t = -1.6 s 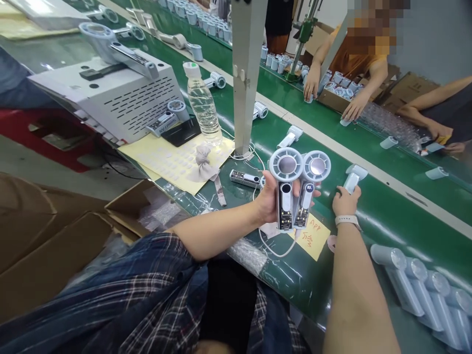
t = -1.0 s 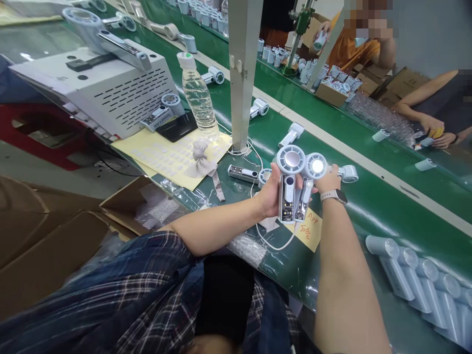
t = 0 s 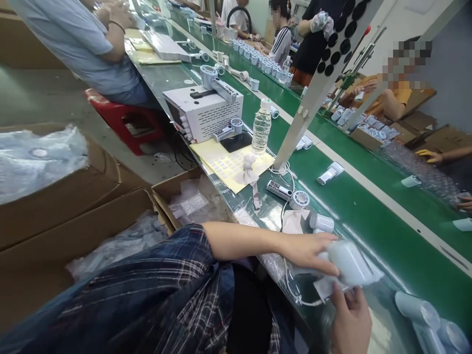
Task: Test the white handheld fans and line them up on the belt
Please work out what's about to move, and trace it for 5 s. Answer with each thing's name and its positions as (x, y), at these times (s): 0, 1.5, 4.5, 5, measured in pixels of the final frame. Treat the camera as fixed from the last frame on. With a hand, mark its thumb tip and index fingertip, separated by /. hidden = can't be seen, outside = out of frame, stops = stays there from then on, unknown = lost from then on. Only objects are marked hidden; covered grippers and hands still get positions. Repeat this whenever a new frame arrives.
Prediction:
white handheld fan: (345, 267) (345, 262) (321, 261) (304, 266)
white handheld fan: (369, 272) hidden hidden (335, 269)
clear bubble wrap bag: (273, 267) (273, 267) (250, 221) (248, 197)
white charging cable: (296, 298) (279, 268) stops
left hand: (342, 281)/(341, 270) (288, 244)/(276, 241) (254, 202)/(257, 202) (255, 229)/(251, 229)
right hand: (333, 276)/(338, 269) (330, 279)/(325, 254) (304, 265)/(319, 254) (293, 276)/(297, 263)

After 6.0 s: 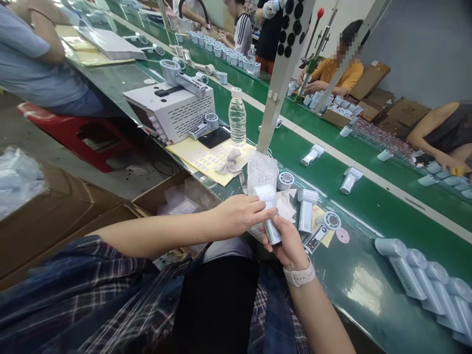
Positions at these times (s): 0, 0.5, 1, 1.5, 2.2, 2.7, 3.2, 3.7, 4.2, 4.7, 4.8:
white handheld fan: (323, 231) (323, 231) (323, 231) (343, 233) (317, 178) (314, 163) (321, 164) (341, 174) (316, 175) (320, 172) (324, 172)
white handheld fan: (350, 180) (350, 180) (357, 184) (387, 205) (305, 169) (299, 162) (302, 167) (327, 198) (351, 194) (345, 194) (345, 193)
white charging cable: (275, 239) (275, 239) (275, 239) (275, 239) (275, 239) (280, 216) (288, 219) (292, 219) stops
right hand: (271, 214)/(265, 224) (314, 207)/(314, 188) (343, 192)/(342, 188) (384, 223)/(377, 215) (311, 201)/(315, 188) (297, 199)/(293, 208) (308, 198)/(303, 212) (320, 203)/(322, 192) (324, 204)/(332, 201) (330, 204)/(334, 198) (331, 204)/(335, 198)

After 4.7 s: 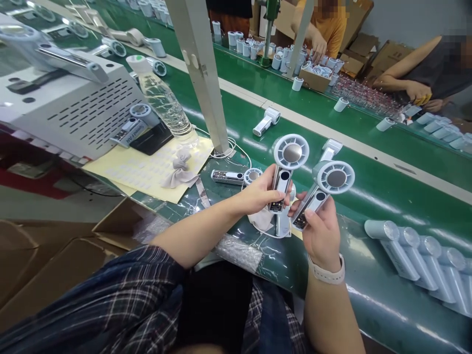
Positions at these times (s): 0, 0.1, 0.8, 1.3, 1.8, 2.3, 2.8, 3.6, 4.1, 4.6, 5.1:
white handheld fan: (285, 169) (289, 170) (284, 170) (289, 175) (288, 174) (284, 171) (286, 170) (291, 183) (286, 182) (299, 186) (298, 190)
white handheld fan: (323, 193) (324, 191) (322, 194) (321, 192) (320, 192) (316, 194) (321, 195) (321, 199) (321, 201) (332, 208) (331, 206)
left hand: (290, 195)/(289, 176) (292, 195)/(291, 178) (289, 185)/(285, 177) (292, 190)/(288, 184) (292, 189)/(285, 180) (288, 176)/(283, 174) (288, 189)/(284, 177) (285, 181)/(285, 177) (290, 189)/(292, 186) (291, 196)/(291, 183) (289, 193)/(288, 185)
right hand: (306, 207)/(313, 194) (308, 206)/(314, 194) (309, 202)/(312, 197) (307, 203)/(311, 195) (306, 201)/(312, 193) (304, 204)/(307, 198) (311, 200)/(312, 197) (328, 205)/(312, 196) (330, 200)/(311, 196) (349, 210)/(327, 199) (340, 204)/(329, 194)

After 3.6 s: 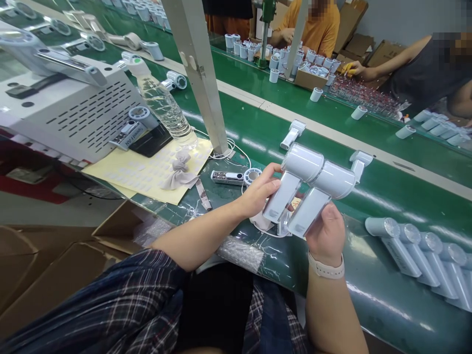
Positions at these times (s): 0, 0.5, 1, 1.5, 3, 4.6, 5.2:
white handheld fan: (291, 182) (287, 182) (299, 186) (298, 190) (279, 182) hidden hidden
white handheld fan: (321, 197) (321, 199) (332, 206) (331, 204) hidden hidden hidden
white handheld fan: (359, 164) (359, 164) (359, 164) (359, 164) (359, 164) hidden (299, 161)
white handheld fan: (293, 135) (293, 135) (293, 135) (293, 135) (293, 135) (293, 135) (273, 165)
left hand: (284, 180)/(284, 176) (290, 187)/(292, 184) (291, 195)/(290, 182) (289, 191)/(288, 184) (284, 180)/(265, 140) (296, 216)/(311, 203) (273, 151)/(294, 162)
right hand: (328, 202)/(311, 194) (329, 198)/(310, 194) (349, 207)/(327, 197) (340, 201)/(328, 192) unknown

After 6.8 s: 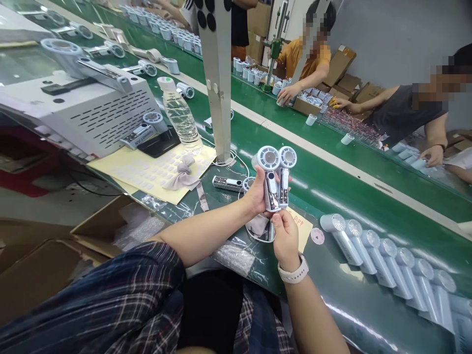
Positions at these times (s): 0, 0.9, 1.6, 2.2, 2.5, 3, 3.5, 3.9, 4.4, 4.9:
white handheld fan: (285, 173) (290, 176) (298, 179) (294, 189) (296, 189) (296, 189) (292, 190) (293, 188) (293, 191) (303, 200)
white handheld fan: (269, 175) (273, 180) (282, 186) (329, 204) (327, 204) (323, 204) (322, 206) (321, 207) (320, 206) (325, 216)
left hand: (255, 163)/(273, 180) (261, 173)/(279, 188) (280, 185)/(289, 187) (298, 213)/(294, 195) (298, 211)/(297, 195) (298, 211)/(301, 193) (297, 203)/(291, 193) (297, 202)/(292, 190) (298, 204)/(286, 189) (296, 208)/(296, 194)
right hand: (275, 211)/(267, 217) (283, 207)/(277, 215) (294, 211)/(292, 198) (315, 216)/(312, 208) (312, 214)/(309, 209) (307, 216)/(307, 208) (311, 213)/(308, 213) (310, 212)/(307, 211) (326, 209)/(308, 210) (332, 218)/(317, 210)

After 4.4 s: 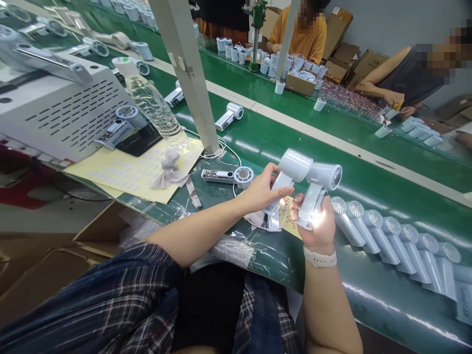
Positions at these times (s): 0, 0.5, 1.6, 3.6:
white handheld fan: (288, 177) (296, 186) (294, 186) (268, 182)
white handheld fan: (317, 191) (322, 202) (324, 199) (327, 205)
left hand: (294, 190)/(281, 176) (288, 195)/(290, 180) (290, 195)/(296, 181) (274, 170)/(264, 149)
right hand: (325, 193)/(306, 196) (331, 202)/(315, 195) (338, 201)/(329, 190) (327, 212)/(345, 189)

